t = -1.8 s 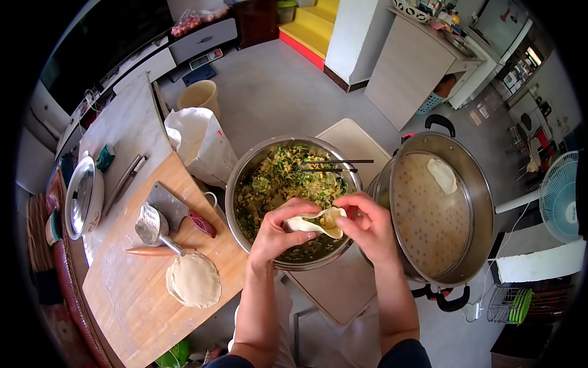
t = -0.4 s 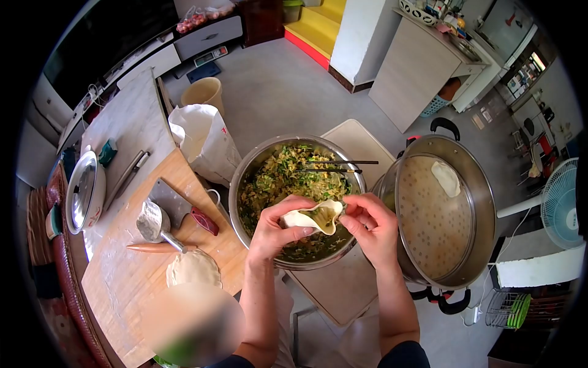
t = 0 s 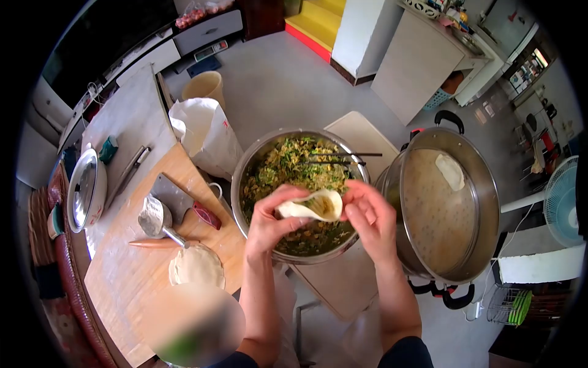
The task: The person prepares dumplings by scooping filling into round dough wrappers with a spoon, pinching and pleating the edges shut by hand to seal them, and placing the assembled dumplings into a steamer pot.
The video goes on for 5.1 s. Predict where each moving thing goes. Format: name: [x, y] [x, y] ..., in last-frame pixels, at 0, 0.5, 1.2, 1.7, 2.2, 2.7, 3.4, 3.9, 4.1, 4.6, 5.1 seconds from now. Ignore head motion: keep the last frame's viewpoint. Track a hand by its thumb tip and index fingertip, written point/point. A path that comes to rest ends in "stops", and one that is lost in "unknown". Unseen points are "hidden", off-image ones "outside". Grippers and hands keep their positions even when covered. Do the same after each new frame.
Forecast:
filled dough dumpling: [311, 207] [245, 185] [247, 184] [247, 184] [250, 191] [249, 191] [249, 189] [245, 189] [250, 193] stops
metal spoon: hidden hidden [311, 214] [303, 206] [311, 174] [310, 177] [307, 204] [323, 190] [313, 182] [285, 199] [309, 186]
left hand: [308, 223]/[305, 193] [244, 202]/[232, 176] [246, 201]/[235, 175] [245, 200]/[234, 175] [251, 207]/[244, 182] [247, 207]/[241, 182] [247, 205]/[239, 179] [244, 206]/[237, 180] [250, 209]/[244, 184] stops
right hand: [345, 209]/[349, 186] [293, 233]/[287, 228] [310, 211]/[307, 211] [324, 200]/[317, 200] [348, 172]/[337, 168] [349, 179]/[339, 173] [306, 202]/[303, 202] [351, 188]/[344, 185] [351, 183]/[342, 179] [308, 204]/[303, 198] [336, 196]/[333, 191]

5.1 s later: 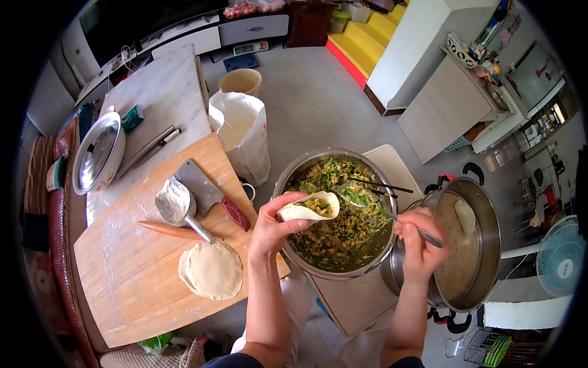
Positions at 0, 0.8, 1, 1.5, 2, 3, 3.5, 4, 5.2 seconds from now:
filled dough dumpling: [311, 208] [350, 233] [356, 236] [353, 236] [355, 236] [359, 237] stops
metal spoon: [382, 213] [386, 221] [387, 223] [388, 227] [388, 227] [388, 227] hidden hidden hidden
left hand: [308, 224]/[305, 196] [344, 245]/[349, 217] [350, 249]/[355, 222] [353, 249]/[359, 223] [354, 249]/[360, 224] [358, 245]/[364, 222] [364, 254]/[370, 231] [367, 245]/[369, 224] [369, 250]/[370, 226]
right hand: [401, 224]/[399, 220] [367, 243]/[376, 227] [371, 242]/[380, 229] [378, 239]/[381, 233] [378, 240]/[383, 235] [377, 244]/[381, 234] [379, 243]/[384, 237] [379, 240]/[384, 234] [381, 239]/[385, 235]

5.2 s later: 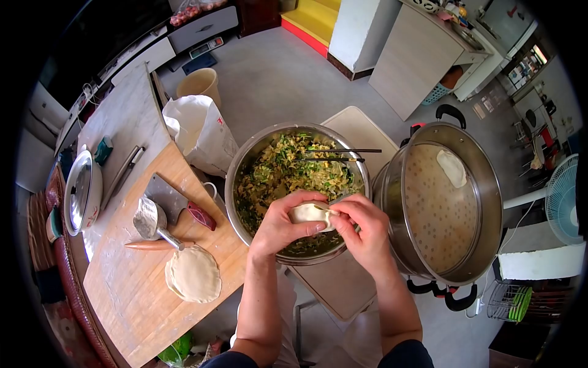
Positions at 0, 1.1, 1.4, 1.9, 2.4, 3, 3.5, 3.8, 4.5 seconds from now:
filled dough dumpling: [312, 216] [318, 220] [316, 216] [318, 217] [317, 215] [322, 216] [326, 218] [323, 217] [314, 214]
left hand: [325, 230]/[323, 201] [329, 232]/[328, 206] [331, 228]/[328, 203] [331, 229]/[330, 204] [330, 225]/[331, 202] [332, 226]/[333, 203] [334, 227]/[336, 201] [335, 229]/[338, 197] [312, 222]/[309, 190]
right hand: [334, 215]/[337, 210] [336, 215]/[337, 209] [335, 214]/[337, 209] [336, 218]/[341, 211] [335, 217]/[340, 211] [337, 218]/[339, 205] [335, 219]/[340, 211] [332, 221]/[335, 204] [343, 218]/[346, 201]

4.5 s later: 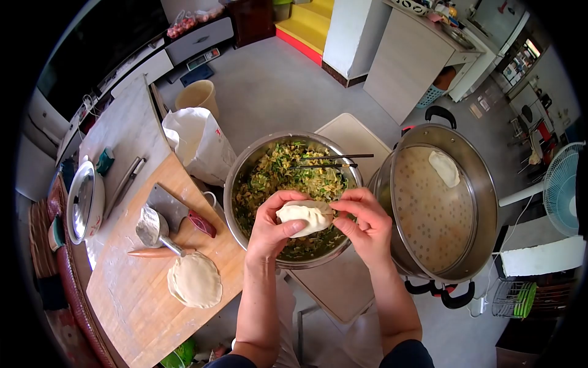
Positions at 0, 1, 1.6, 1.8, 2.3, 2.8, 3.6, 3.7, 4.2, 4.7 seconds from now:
filled dough dumpling: [306, 217] [310, 220] [318, 212] [309, 213] [319, 215] [321, 217] [328, 222] stops
left hand: [304, 225]/[301, 195] [324, 231]/[318, 203] [335, 241]/[319, 182] [329, 231]/[320, 187] [332, 234]/[327, 194] [341, 236]/[332, 199] [342, 241]/[338, 206] [340, 240]/[337, 206] [341, 242]/[337, 208] [339, 237]/[335, 203]
right hand: [334, 220]/[335, 204] [328, 221]/[334, 199] [326, 221]/[326, 195] [323, 221]/[326, 198] [334, 212]/[332, 196] [332, 215]/[329, 205] [332, 221]/[333, 210] [330, 221]/[329, 209] [329, 221]/[330, 210] [330, 225]/[338, 202]

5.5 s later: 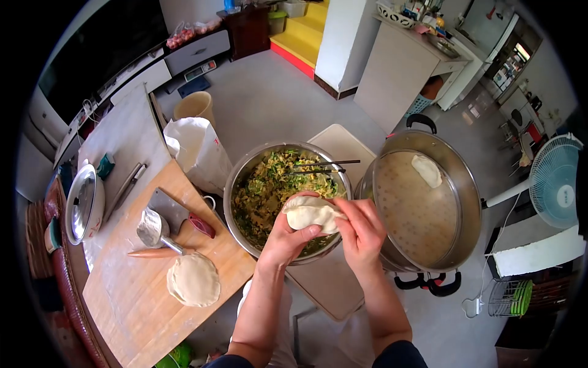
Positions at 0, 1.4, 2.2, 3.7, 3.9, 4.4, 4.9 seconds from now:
filled dough dumpling: [313, 214] [461, 254] [130, 287] [154, 292] [387, 199] [408, 173] [401, 166]
left hand: [320, 229]/[315, 194] [330, 328]/[339, 299] [150, 314]/[144, 307] [151, 310]/[146, 304] stops
right hand: [335, 217]/[341, 206] [466, 251]/[457, 224] [149, 289]/[141, 270] [173, 278]/[162, 236] [379, 196]/[375, 158] [402, 176]/[402, 157] [401, 169]/[400, 154]

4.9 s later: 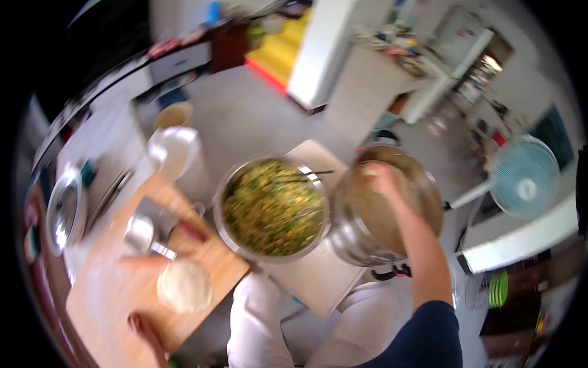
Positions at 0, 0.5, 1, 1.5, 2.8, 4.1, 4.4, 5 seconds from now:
round dough wrapper: [185, 286] [185, 286] [185, 286] [188, 284] [175, 306] [176, 307] [212, 271] [222, 261]
left hand: [140, 317]/[136, 313] [154, 296]/[151, 291] [168, 278]/[169, 278] [164, 272]/[167, 272] [199, 288]/[198, 289] [149, 308]/[139, 297] [158, 305]/[167, 287] [191, 253]/[207, 234]
right hand: [370, 177]/[369, 164] [336, 207]/[331, 189] [269, 295]/[262, 283] [207, 300]/[198, 293] [211, 261]/[192, 264] [214, 298]/[169, 288] [226, 298]/[196, 258] [324, 244]/[325, 232]

